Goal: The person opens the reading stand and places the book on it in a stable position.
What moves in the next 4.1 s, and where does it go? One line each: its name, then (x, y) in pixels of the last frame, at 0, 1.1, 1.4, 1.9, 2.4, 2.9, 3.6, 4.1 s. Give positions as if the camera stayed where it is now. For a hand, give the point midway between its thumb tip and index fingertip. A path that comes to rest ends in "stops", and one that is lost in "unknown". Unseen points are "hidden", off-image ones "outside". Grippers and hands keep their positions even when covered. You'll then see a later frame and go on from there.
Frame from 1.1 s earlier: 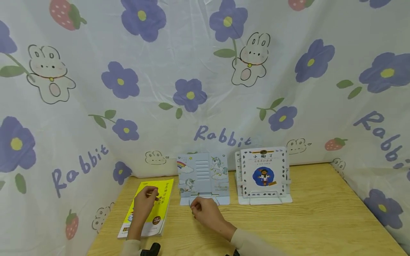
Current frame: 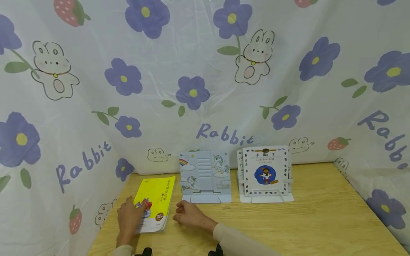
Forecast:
yellow book: (152, 203) (155, 203) (154, 202) (153, 198) (156, 189) (167, 180) (184, 168) (194, 159)
left hand: (134, 200) (134, 197) (133, 196) (133, 193) (136, 184) (148, 176) (163, 167) (172, 160)
right hand: (170, 209) (170, 211) (170, 206) (168, 204) (174, 194) (185, 185) (202, 175) (211, 168)

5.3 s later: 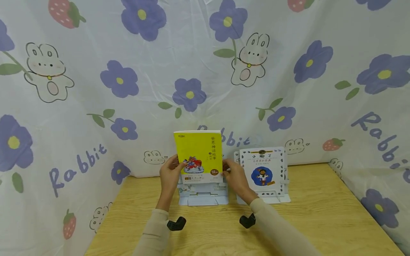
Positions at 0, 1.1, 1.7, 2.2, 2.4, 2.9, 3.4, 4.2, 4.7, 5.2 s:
yellow book: (200, 157) (200, 164) (200, 169) stops
light blue unicorn reading stand: (203, 190) (203, 190) (203, 190) (203, 190) (203, 190) (203, 190) (203, 203) stops
left hand: (179, 157) (178, 163) (178, 169) (178, 171) (178, 172) (171, 168) stops
right hand: (215, 167) (215, 173) (215, 175) (214, 175) (214, 174) (215, 179) (210, 198) stops

